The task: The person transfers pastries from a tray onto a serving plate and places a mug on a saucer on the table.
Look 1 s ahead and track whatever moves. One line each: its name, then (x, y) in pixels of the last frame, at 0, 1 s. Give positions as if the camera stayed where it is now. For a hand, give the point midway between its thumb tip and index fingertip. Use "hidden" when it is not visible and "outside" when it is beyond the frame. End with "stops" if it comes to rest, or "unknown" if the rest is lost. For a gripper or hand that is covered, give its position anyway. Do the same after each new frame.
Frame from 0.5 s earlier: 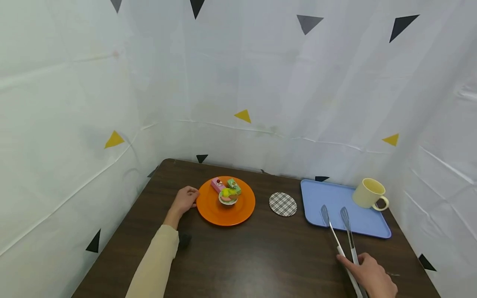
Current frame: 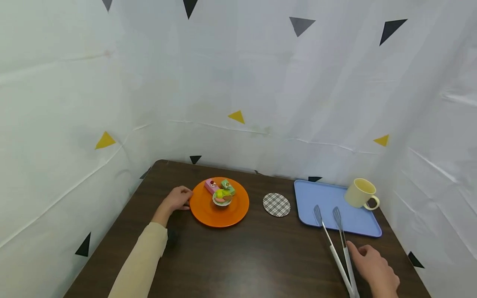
left hand: (196, 192) (251, 181)
right hand: (350, 244) (379, 198)

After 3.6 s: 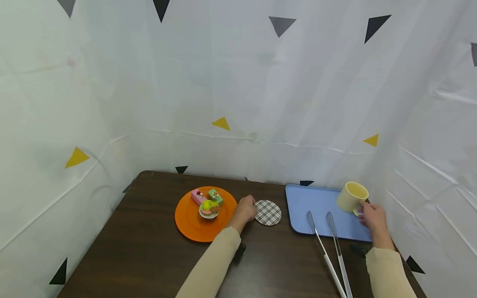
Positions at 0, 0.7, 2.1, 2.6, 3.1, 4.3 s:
pale yellow mug: (352, 197) (351, 197) (347, 191) (334, 185) (314, 182) (274, 197)
right hand: (358, 201) (354, 203) (349, 197) (340, 192) (324, 189) (286, 202)

